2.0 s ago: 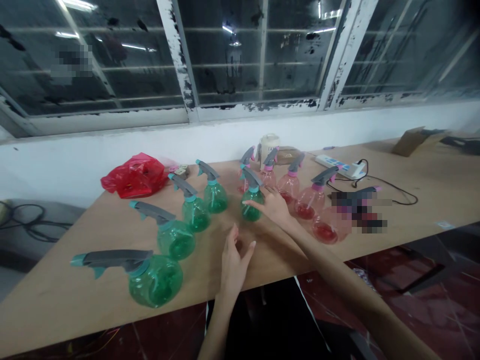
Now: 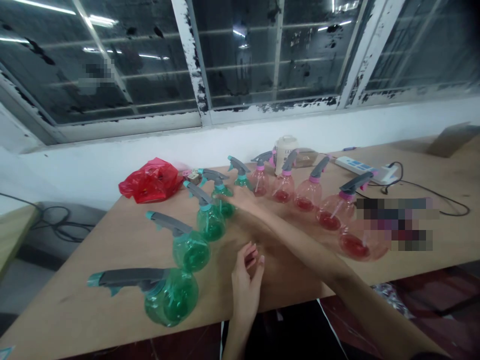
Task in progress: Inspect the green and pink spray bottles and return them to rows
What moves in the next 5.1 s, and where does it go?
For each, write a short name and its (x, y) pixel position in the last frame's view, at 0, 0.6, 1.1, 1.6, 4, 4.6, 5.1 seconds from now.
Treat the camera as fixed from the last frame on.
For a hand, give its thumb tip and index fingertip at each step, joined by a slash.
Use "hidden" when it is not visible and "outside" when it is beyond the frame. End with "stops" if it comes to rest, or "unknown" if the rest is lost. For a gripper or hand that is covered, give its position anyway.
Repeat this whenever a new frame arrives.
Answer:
pink spray bottle: (260, 178) (260, 178) (260, 178) (262, 147) (289, 306) (285, 298) (289, 296)
left hand: (260, 259)/(252, 246) (259, 257)/(252, 245) (260, 257)/(252, 244) (259, 256)/(252, 245) (305, 262)/(305, 252) (262, 221)/(268, 229) (257, 223)/(273, 225)
right hand: (214, 195)/(223, 188) (216, 199)/(231, 187) (260, 154)/(267, 144) (263, 134)/(269, 134) (281, 257)/(276, 247) (308, 238)/(304, 231) (295, 255)/(300, 235)

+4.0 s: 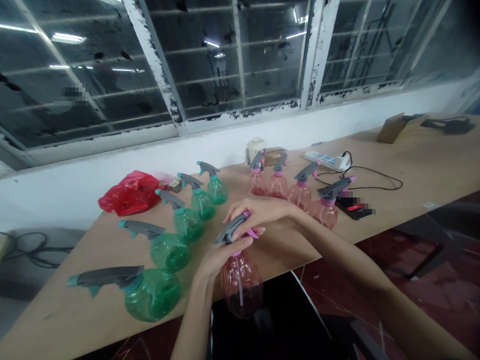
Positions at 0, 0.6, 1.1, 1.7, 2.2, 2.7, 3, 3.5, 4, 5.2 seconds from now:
pink spray bottle: (240, 272) (242, 269) (245, 267) (248, 274) (251, 274) (249, 272) (252, 271) (252, 278) (251, 267) (242, 207)
left hand: (254, 239)/(256, 232) (226, 214)/(233, 220) (222, 216)/(237, 216) (225, 221)/(234, 227) (236, 223)/(250, 226) (224, 220)/(233, 222) (228, 220)/(242, 221) (231, 222)/(242, 237) (232, 219)/(245, 221) (250, 207)/(234, 188)
right hand: (236, 238)/(235, 232) (273, 224)/(272, 220) (266, 242)/(271, 225) stops

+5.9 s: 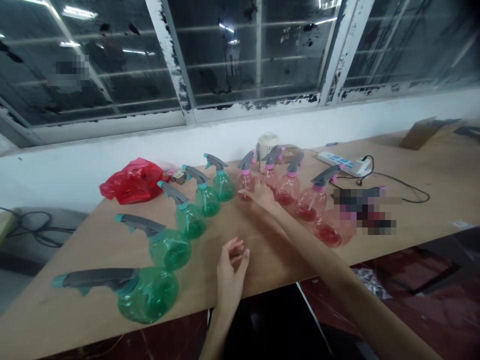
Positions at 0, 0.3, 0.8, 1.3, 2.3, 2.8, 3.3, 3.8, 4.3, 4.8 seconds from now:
pink spray bottle: (269, 174) (269, 174) (269, 174) (267, 173) (253, 171) (247, 259) (251, 269) (255, 256) (251, 266) (248, 265)
pink spray bottle: (337, 223) (337, 223) (337, 223) (337, 223) (337, 223) (337, 223) (337, 223) (337, 223) (350, 217) (354, 214)
left hand: (245, 252)/(237, 240) (243, 251)/(238, 243) (243, 252)/(237, 244) (243, 253)/(237, 244) (238, 250)/(235, 244) (241, 244)/(228, 219) (240, 227)/(237, 215) (238, 210)/(238, 203) (236, 221)/(236, 214) (233, 222)/(233, 214)
right hand: (241, 191)/(255, 178) (241, 186)/(254, 173) (258, 178)/(262, 171) (265, 172)/(273, 163) (249, 172)/(258, 162) (236, 260)/(236, 238) (262, 255)/(261, 231) (342, 238)/(371, 232) (330, 222)/(364, 211) (324, 221)/(341, 211)

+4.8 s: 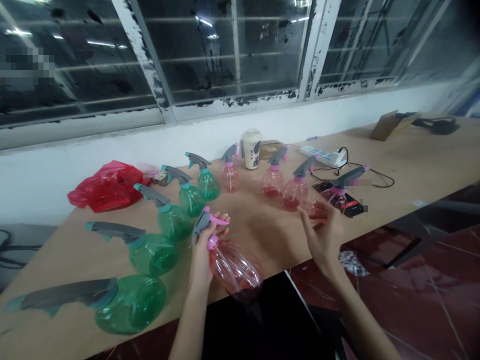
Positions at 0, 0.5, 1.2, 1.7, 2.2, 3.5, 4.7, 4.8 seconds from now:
pink spray bottle: (231, 262) (232, 262) (232, 261) (232, 257) (244, 273) (245, 292) (254, 294) (256, 293)
left hand: (218, 221)/(218, 214) (218, 221)/(219, 213) (218, 219)/(220, 212) (219, 215)/(221, 209) (226, 213)/(233, 210) (219, 229)/(234, 227) (230, 229)/(237, 224) (231, 230)/(236, 225)
right hand: (305, 212)/(319, 201) (292, 195)/(317, 186) (253, 201)/(249, 190) (259, 203)/(259, 193) (266, 232)/(263, 222) (261, 238)/(263, 223) stops

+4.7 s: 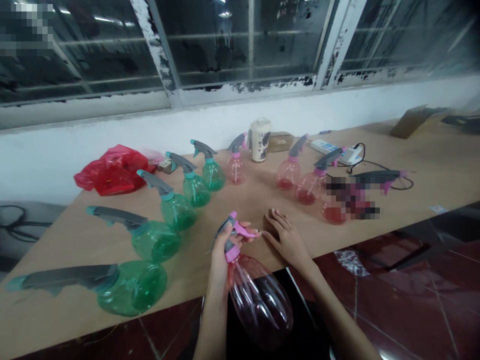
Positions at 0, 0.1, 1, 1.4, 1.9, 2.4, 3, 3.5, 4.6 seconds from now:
pink spray bottle: (255, 291) (256, 291) (253, 280) (257, 261) (261, 212) (258, 172) stops
pink spray bottle: (288, 169) (288, 169) (288, 169) (288, 169) (288, 169) (288, 169) (288, 169) (286, 169) (246, 231)
left hand: (233, 223)/(240, 218) (234, 224)/(239, 219) (232, 220)/(237, 217) (254, 222)/(250, 211) (263, 233)/(237, 201) (225, 249)/(220, 240) (229, 248)/(224, 241) (228, 250)/(224, 242) (246, 237)/(226, 208)
right hand: (264, 233)/(266, 217) (263, 233)/(265, 217) (265, 233)/(263, 220) (254, 311)/(254, 241) (256, 227)/(263, 205) (248, 185)/(262, 166) (258, 172)/(266, 162) (282, 168)/(301, 154) (244, 231)/(249, 222)

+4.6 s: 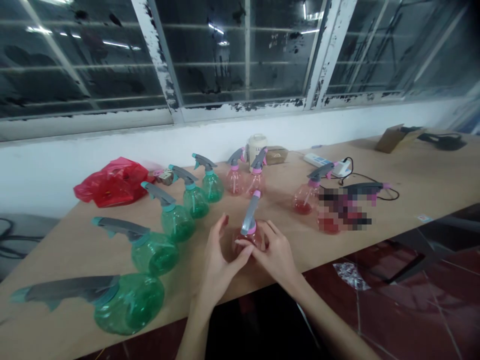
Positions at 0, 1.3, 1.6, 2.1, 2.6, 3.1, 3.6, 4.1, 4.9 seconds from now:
pink spray bottle: (250, 236) (243, 291) (243, 295) (249, 300) (247, 304) (249, 301) (248, 300) (248, 294) (249, 302)
left hand: (247, 246)/(228, 217) (226, 241)/(228, 236) (223, 235)/(233, 236) (224, 243)/(236, 242) (222, 244)/(234, 243) (211, 244)/(231, 243) (213, 246)/(227, 248) (212, 244)/(231, 244) (216, 243)/(234, 246)
right hand: (245, 240)/(250, 231) (274, 241)/(281, 224) stops

